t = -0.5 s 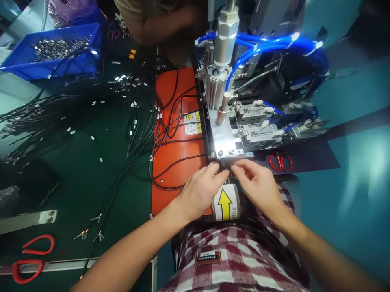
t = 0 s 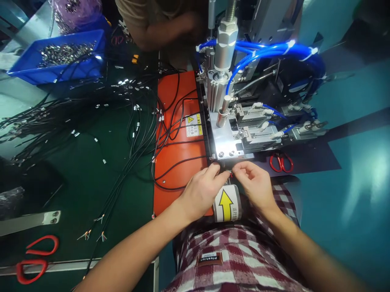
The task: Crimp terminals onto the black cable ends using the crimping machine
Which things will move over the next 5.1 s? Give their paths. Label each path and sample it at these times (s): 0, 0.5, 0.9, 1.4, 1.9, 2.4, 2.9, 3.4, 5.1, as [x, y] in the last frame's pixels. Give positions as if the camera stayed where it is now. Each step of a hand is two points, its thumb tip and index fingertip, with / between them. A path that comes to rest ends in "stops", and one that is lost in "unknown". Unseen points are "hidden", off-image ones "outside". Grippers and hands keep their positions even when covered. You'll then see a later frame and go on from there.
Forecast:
black cable with stripped wire ends: [155, 183] [155, 183] [156, 183] [155, 183] [158, 181] [156, 182] [158, 179] [152, 186] [154, 154]
left hand: [222, 180]/[227, 174] [223, 180]/[227, 175] [224, 180]/[228, 174] [222, 180]/[227, 174] [224, 179]/[227, 175] [217, 184]/[225, 174] [223, 182]/[228, 172] [189, 200]/[187, 179] [158, 266]/[182, 241]
right hand: [233, 168]/[234, 172] [233, 169]/[232, 175] [234, 177]/[234, 179] [235, 169]/[235, 176] [231, 167]/[234, 175] [233, 166]/[234, 177] [232, 165]/[233, 175] [231, 169]/[233, 177] [208, 259]/[186, 267]

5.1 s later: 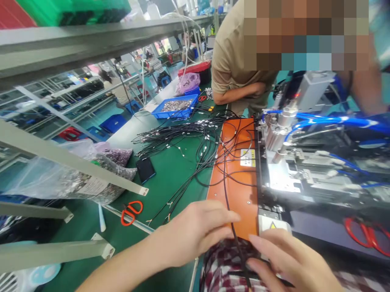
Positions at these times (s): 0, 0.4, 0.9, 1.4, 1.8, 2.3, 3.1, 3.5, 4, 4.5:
black cable with stripped wire ends: [225, 191] [211, 202] [217, 193] [217, 191] [217, 192] stops
left hand: [229, 223]/[241, 223] [258, 240]/[248, 251] [286, 236]/[283, 227] [291, 216]/[293, 217] [289, 219]/[294, 212] [287, 218]/[286, 213] [287, 212]/[283, 220] [292, 217]/[286, 221] [282, 214]/[280, 220] [287, 217]/[282, 222]
right hand: [255, 259]/[242, 241] [291, 239]/[287, 238] [286, 218]/[284, 220] [300, 208]/[295, 217] [297, 212]/[296, 224] [292, 225]/[290, 224] [284, 219]/[288, 236] [285, 220]/[287, 236] [293, 222]/[291, 227] [291, 219]/[291, 229]

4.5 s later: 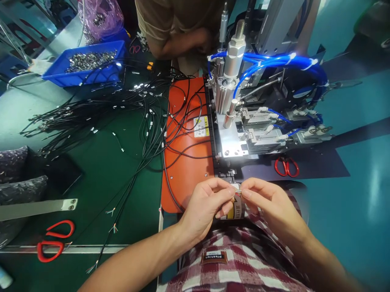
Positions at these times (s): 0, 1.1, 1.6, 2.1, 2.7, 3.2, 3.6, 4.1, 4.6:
left hand: [237, 189]/[234, 195] [243, 197]/[237, 194] [247, 201]/[235, 194] [248, 205]/[240, 202] [250, 206]/[238, 205] [242, 191]/[232, 195] [244, 192]/[233, 196] [239, 189]/[230, 193] [239, 190]/[230, 193]
right hand: [241, 189]/[241, 197] [244, 195]/[248, 205] [241, 194]/[244, 202] [247, 198]/[250, 206] [244, 198]/[247, 207] [241, 196]/[240, 198] [240, 192]/[241, 200] [237, 191]/[238, 195] [237, 189]/[238, 195]

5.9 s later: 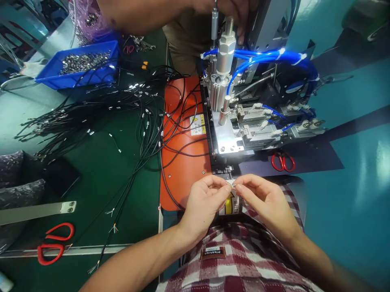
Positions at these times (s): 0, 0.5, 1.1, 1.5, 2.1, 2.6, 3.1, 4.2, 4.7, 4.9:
left hand: [234, 185]/[228, 190] [234, 186]/[228, 190] [235, 185]/[229, 188] [236, 185]/[231, 190] [242, 188]/[237, 191] [242, 191]/[235, 195] [238, 189]/[233, 193] [237, 195]/[242, 195] [241, 182]/[233, 180] [222, 176]/[228, 179]
right hand: [235, 186]/[233, 188] [232, 185]/[234, 189] [237, 187]/[236, 193] [236, 187]/[235, 190] [245, 182]/[246, 188] [241, 190]/[244, 199] [237, 193]/[236, 193] [237, 186]/[241, 196] [240, 177]/[243, 187] [238, 167]/[243, 176]

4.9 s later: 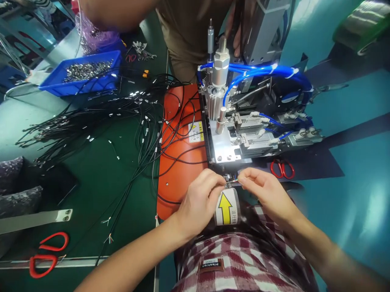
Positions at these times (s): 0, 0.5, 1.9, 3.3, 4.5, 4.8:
left hand: [220, 185]/[226, 189] [220, 182]/[225, 177] stops
right hand: [236, 177]/[240, 185] [230, 172]/[234, 178] [232, 174]/[234, 179] [235, 176]/[234, 178] [230, 174]/[233, 183] [234, 173]/[232, 173]

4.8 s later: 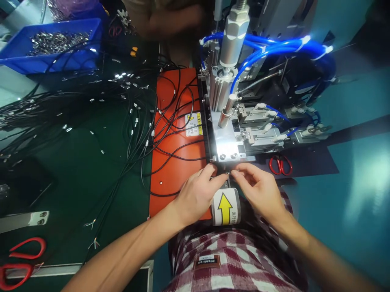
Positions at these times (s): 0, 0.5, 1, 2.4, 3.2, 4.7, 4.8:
right hand: [235, 172]/[233, 172] [233, 173]/[233, 174] [236, 171]/[235, 174] [231, 174]/[233, 178] stops

